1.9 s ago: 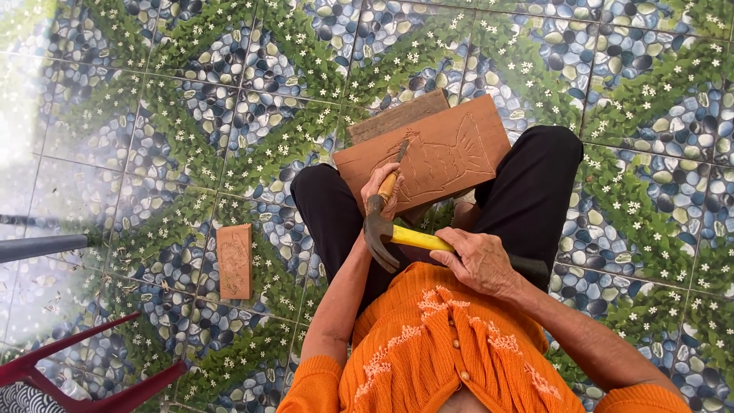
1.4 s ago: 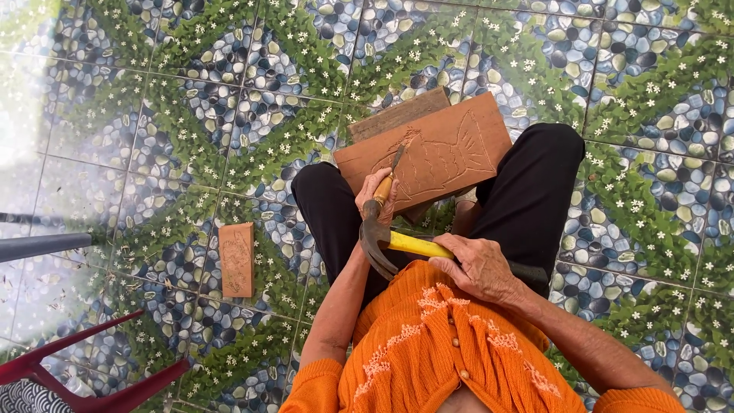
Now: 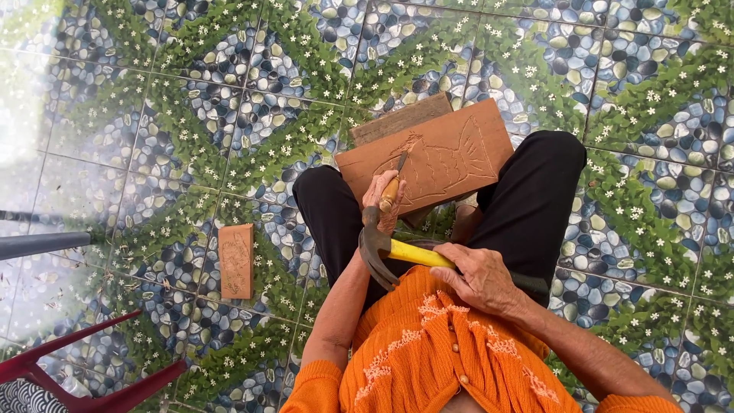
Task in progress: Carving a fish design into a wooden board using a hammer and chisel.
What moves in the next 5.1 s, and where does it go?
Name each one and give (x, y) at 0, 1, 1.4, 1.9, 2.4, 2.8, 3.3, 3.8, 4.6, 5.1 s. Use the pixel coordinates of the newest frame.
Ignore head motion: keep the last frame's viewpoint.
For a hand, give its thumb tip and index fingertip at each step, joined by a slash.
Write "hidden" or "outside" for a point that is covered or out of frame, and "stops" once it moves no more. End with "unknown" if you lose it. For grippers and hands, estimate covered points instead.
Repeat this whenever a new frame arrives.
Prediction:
yellow-handled claw hammer: (425, 257) (427, 252) (428, 255) (428, 253) (432, 242) (431, 248) (429, 241) (503, 208) (538, 210) (538, 210)
wooden-handled chisel: (396, 178) (397, 178) (398, 180) (397, 179) (395, 177) (395, 178) (394, 175) (379, 154) (378, 132) (385, 131)
left hand: (404, 180)/(397, 171) (406, 181)/(399, 171) (406, 181)/(400, 170) (407, 181)/(400, 171) (402, 179)/(396, 171) (405, 180)/(397, 171) (401, 179)/(393, 172) (392, 147)/(389, 146) (404, 139)/(393, 129) (412, 136)/(402, 122)
right hand: (433, 266)/(432, 252) (437, 262)/(435, 251) (437, 259)/(435, 252) (437, 259)/(436, 250) (442, 255)/(440, 244) (442, 258)/(440, 246) (438, 255)/(436, 244) (510, 225)/(497, 233) (543, 220)/(525, 228) (543, 219)/(523, 227)

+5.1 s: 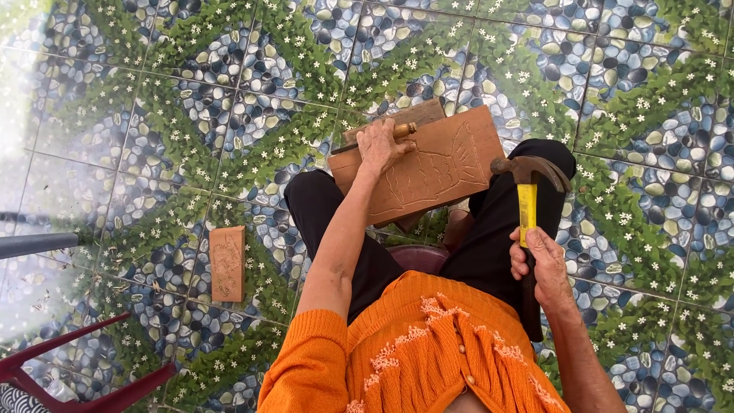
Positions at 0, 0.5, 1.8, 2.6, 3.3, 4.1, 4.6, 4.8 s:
yellow-handled claw hammer: (528, 220) (525, 220) (526, 218) (521, 218) (521, 219) (430, 269) (430, 271) (447, 265)
wooden-handled chisel: (378, 137) (389, 148) (373, 166) (369, 178) (376, 179) (374, 187) (369, 191) (359, 190)
left hand: (405, 143)/(395, 129) (398, 151)/(406, 146) (370, 172)/(387, 155) (381, 174)/(373, 170) (385, 176)/(379, 174) (383, 186)/(374, 178) (370, 193)/(362, 184) (356, 195)/(350, 186)
right hand: (532, 229)/(513, 236) (529, 228)/(510, 236) (532, 226)/(511, 233) (525, 227)/(508, 235) (525, 228)/(508, 235) (438, 280)/(437, 264) (439, 282)/(438, 266) (453, 280)/(454, 262)

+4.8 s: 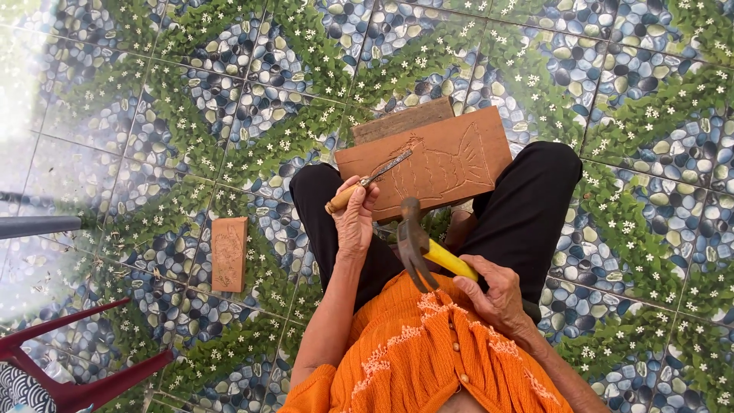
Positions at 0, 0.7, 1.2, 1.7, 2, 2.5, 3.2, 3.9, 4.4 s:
yellow-handled claw hammer: (451, 262) (494, 241) (503, 237) (491, 221) (472, 191) (469, 185) (490, 213) (470, 232) (436, 256)
wooden-handled chisel: (365, 184) (346, 180) (344, 185) (358, 201) (373, 206) (378, 212) (396, 185) (401, 178) (400, 173)
left hand: (362, 189)/(356, 179) (337, 187)/(337, 180) (325, 185)/(338, 190) (336, 190)/(353, 204) (352, 192)/(365, 208) (367, 209)/(364, 202) (405, 198)/(403, 186) (407, 194)/(407, 181) (410, 188)/(405, 174)
right hand: (456, 277)/(458, 259) (498, 259)/(495, 252) (506, 253)/(499, 253) (474, 242)/(476, 238) (444, 222)/(455, 211) (440, 209)/(454, 200) (498, 224)/(481, 228) (479, 245)/(469, 239) (449, 265)/(443, 248)

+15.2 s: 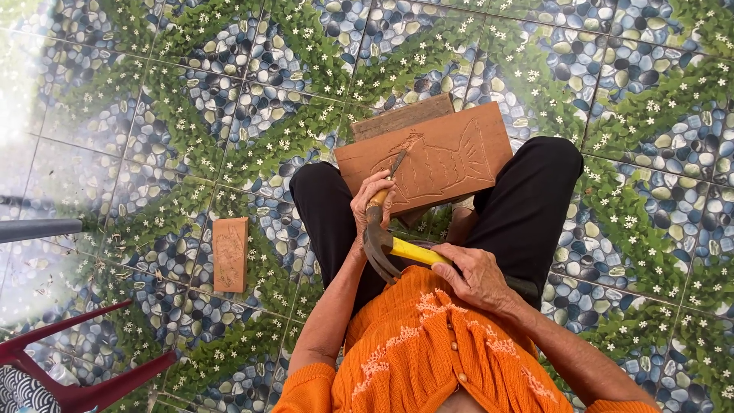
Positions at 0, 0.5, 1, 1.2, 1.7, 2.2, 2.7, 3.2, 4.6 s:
wooden-handled chisel: (389, 178) (388, 178) (388, 176) (389, 177) (390, 175) (395, 171) (395, 170) stops
left hand: (395, 189)/(394, 185) (395, 188)/(394, 184) (396, 185)/(393, 182) (396, 185)/(394, 181) (396, 184)/(395, 180) (400, 182)/(399, 178) (400, 180)/(398, 175) (401, 178)/(398, 173) (410, 173)/(401, 164)
right hand: (434, 264)/(428, 252) (435, 262)/(428, 250) (433, 263)/(428, 250) (434, 263)/(429, 249) (433, 262)/(427, 250) (436, 262)/(431, 250) (433, 263)/(428, 250) (435, 262)/(431, 248) (441, 260)/(440, 241)

